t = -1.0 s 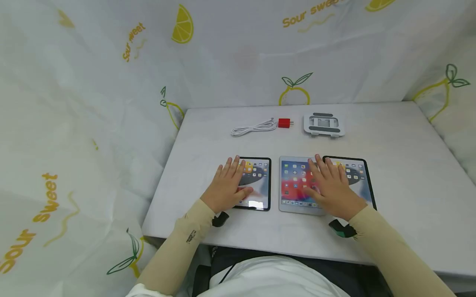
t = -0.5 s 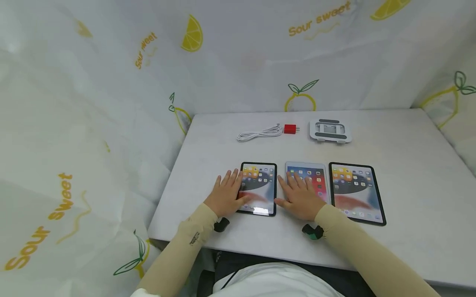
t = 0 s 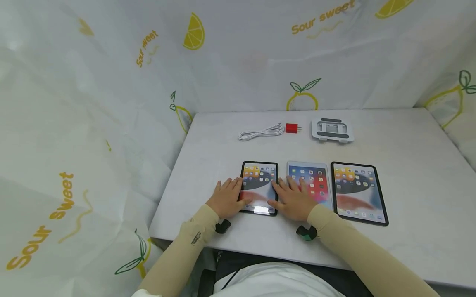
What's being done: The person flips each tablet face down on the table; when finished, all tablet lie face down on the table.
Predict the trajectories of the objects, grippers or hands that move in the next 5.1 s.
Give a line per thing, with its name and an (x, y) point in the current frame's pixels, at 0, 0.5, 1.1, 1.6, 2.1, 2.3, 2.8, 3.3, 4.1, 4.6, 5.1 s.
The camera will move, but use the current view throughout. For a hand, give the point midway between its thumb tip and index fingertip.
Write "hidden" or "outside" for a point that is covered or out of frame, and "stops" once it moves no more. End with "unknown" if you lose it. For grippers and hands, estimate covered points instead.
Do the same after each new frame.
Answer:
small silver-gray tablet with black bezel: (259, 188) (260, 181) (251, 177) (244, 183) (249, 187) stops
gold tablet with white bezel: (309, 188) (309, 188) (309, 188) (309, 188) (309, 188) (309, 188) (309, 188) (304, 186) (279, 177) (283, 182) (288, 186)
left hand: (252, 190) (262, 184) (255, 170) (233, 182) (237, 191) (247, 184) (295, 195) (293, 196) (281, 174) (276, 183) (295, 193)
right hand: (276, 192) (275, 180) (254, 174) (259, 206) (264, 208) (290, 193) (323, 189) (327, 177) (286, 184) (304, 209) unknown

